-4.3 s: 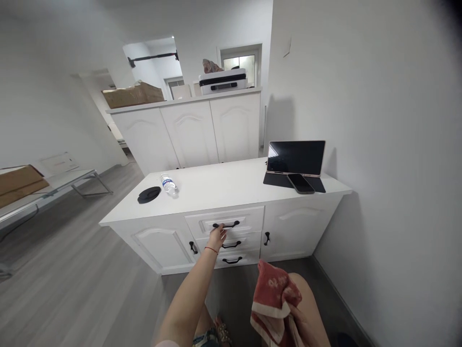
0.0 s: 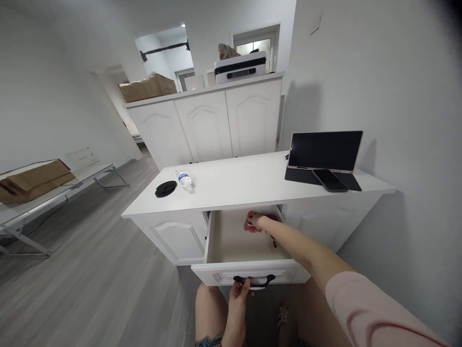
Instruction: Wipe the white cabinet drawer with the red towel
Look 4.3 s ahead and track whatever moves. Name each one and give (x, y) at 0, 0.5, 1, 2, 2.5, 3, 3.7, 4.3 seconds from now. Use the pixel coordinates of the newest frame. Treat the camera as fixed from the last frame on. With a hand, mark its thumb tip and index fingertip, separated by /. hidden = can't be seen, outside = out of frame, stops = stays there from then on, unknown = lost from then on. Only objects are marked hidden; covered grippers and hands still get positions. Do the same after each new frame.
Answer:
red towel with pale border: hidden hidden (243, 257) (207, 250) (226, 248) (267, 248) (292, 256) (272, 268)
white drawer with black handle: hidden hidden (251, 265) hidden hidden hidden (251, 246) (251, 246)

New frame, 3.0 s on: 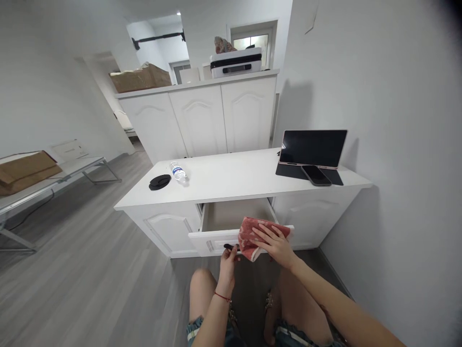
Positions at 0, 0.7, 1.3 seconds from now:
red towel with pale border: (256, 237) (279, 244) (261, 257)
right hand: (263, 243)/(249, 240) (277, 253)/(276, 242) (245, 255)/(244, 252)

